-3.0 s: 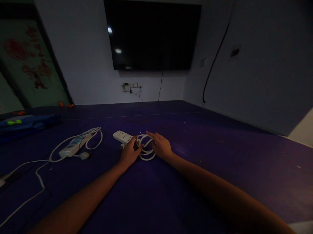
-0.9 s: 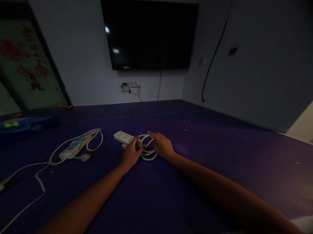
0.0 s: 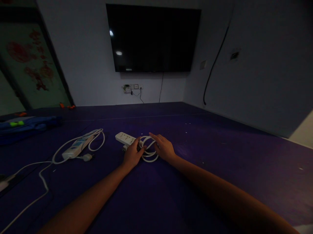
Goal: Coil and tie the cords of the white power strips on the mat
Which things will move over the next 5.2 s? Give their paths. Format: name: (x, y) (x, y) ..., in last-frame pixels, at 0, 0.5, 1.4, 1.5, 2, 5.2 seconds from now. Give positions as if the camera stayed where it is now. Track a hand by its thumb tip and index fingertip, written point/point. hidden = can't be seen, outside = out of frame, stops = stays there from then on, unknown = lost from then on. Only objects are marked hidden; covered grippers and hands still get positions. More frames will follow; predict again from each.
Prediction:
left hand: (145, 146)/(143, 138) (145, 145)/(144, 139) (143, 143)/(144, 147) (142, 142)/(144, 145) stops
right hand: (155, 143)/(149, 134) (156, 144)/(149, 134) (154, 142)/(152, 133) (154, 142)/(152, 133) (167, 134)/(164, 132) unknown

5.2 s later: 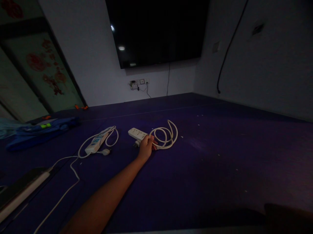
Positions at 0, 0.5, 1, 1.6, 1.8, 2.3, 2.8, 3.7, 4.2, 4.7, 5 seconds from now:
left hand: (153, 136)/(154, 139) (153, 136)/(155, 139) (155, 137)/(156, 139) (158, 142)/(156, 134) (159, 142)/(155, 132) (155, 143)/(155, 132) (155, 144)/(158, 137) (152, 141)/(154, 139) (154, 142)/(156, 140) (159, 144)/(160, 141) (159, 145)/(161, 142)

